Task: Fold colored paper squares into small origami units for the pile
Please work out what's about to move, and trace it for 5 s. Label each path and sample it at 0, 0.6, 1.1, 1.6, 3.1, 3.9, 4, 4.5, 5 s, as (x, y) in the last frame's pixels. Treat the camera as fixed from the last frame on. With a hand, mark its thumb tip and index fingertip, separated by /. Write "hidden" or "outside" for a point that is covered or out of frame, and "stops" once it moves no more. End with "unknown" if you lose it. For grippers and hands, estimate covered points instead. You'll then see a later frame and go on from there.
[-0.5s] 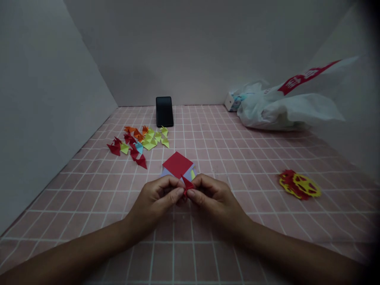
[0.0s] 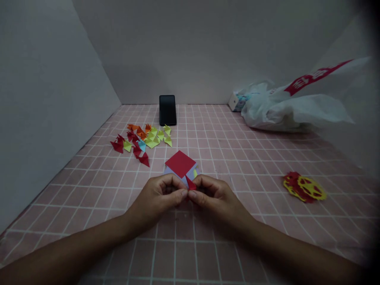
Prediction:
small folded red origami paper: (190, 186) (192, 196) (192, 200) (187, 187) (187, 192) (190, 190) (190, 190) (187, 189) (184, 186)
left hand: (188, 192)/(183, 196) (187, 194)/(189, 195) (185, 200)/(187, 202) (185, 190)/(180, 188) (193, 197)/(189, 194) (194, 194)/(185, 194) (194, 193)/(183, 193) (193, 195)/(183, 194) (192, 191)/(189, 196)
right hand: (188, 193)/(192, 196) (187, 189)/(193, 201) (186, 187)/(191, 203) (186, 195)/(191, 186) (194, 197)/(196, 195) (195, 200)/(198, 197) (195, 196)/(199, 194) (187, 187)/(191, 197) (189, 188)/(194, 202)

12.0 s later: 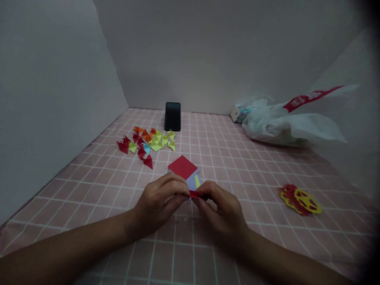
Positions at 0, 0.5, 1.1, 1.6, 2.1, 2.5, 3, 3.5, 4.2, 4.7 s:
small folded red origami paper: (194, 194) (193, 194) (192, 192) (192, 197) (191, 197) (189, 195) (188, 194) (187, 194) (187, 191) (187, 200)
left hand: (185, 194)/(189, 197) (183, 191)/(187, 195) (185, 192)/(186, 195) (183, 193)/(185, 198) (182, 194)/(183, 200) (182, 193)/(183, 199) (187, 196)/(188, 197) (193, 201)/(188, 200) (187, 184)/(187, 193) (189, 205)/(185, 211)
right hand: (196, 198)/(195, 200) (198, 198)/(194, 201) (199, 196)/(191, 197) (196, 197)/(194, 204) (198, 199)/(194, 206) (195, 197)/(193, 201) (198, 198)/(195, 205) (192, 196)/(196, 203) (190, 194)/(197, 201) (187, 198)/(195, 204)

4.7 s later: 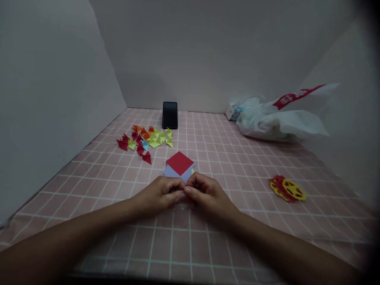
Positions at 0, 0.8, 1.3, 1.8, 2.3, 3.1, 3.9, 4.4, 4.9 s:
small folded red origami paper: (183, 189) (190, 197) (190, 200) (191, 194) (186, 184) (186, 182) (185, 182) (186, 183) (188, 184)
left hand: (186, 194)/(182, 200) (188, 198)/(179, 204) (190, 201)/(180, 207) (189, 194)/(180, 203) (185, 186)/(176, 198) (184, 178)/(185, 188) (183, 181)/(181, 187) (183, 185)/(183, 184) (185, 186)/(186, 186)
right hand: (184, 187)/(191, 192) (186, 184)/(194, 201) (187, 184)/(194, 205) (190, 177)/(195, 199) (185, 188)/(193, 200) (187, 180)/(190, 193) (186, 185)/(187, 187) (189, 189)/(188, 192) (190, 189)/(192, 197)

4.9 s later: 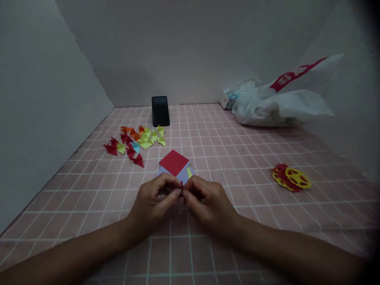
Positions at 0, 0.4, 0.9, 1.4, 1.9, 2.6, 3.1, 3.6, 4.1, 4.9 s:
left hand: (178, 191)/(180, 189) (178, 191)/(181, 191) (177, 192)/(181, 193) (178, 191)/(180, 192) (181, 189)/(177, 188) (180, 190)/(179, 191) (177, 193)/(178, 200) (178, 191)/(178, 195) (178, 190)/(177, 192) (178, 192)/(179, 195)
right hand: (185, 193)/(188, 202) (184, 191)/(186, 200) (185, 190)/(184, 198) (184, 189)/(185, 197) (184, 188)/(186, 197) (184, 189)/(185, 197) (185, 195)/(185, 203) (184, 191)/(185, 200) (180, 189)/(183, 193) (183, 191)/(182, 198)

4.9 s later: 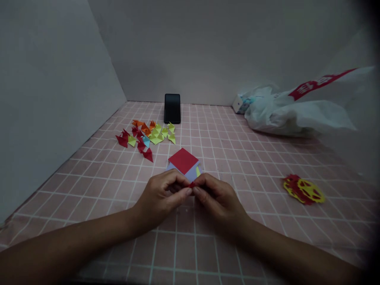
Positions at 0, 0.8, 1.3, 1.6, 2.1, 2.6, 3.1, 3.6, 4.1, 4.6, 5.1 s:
left hand: (189, 189)/(189, 192) (187, 188)/(187, 198) (190, 195)/(188, 202) (187, 186)/(189, 187) (187, 180)/(189, 183) (191, 185)/(189, 181) (190, 183)/(189, 183) (189, 186)/(186, 186) stops
right hand: (194, 189)/(193, 196) (190, 194)/(193, 201) (193, 191)/(197, 202) (196, 185)/(193, 192) (196, 185)/(192, 187) (198, 184)/(194, 191) (198, 184)/(194, 191) (195, 189)/(188, 191) (194, 185)/(189, 187) stops

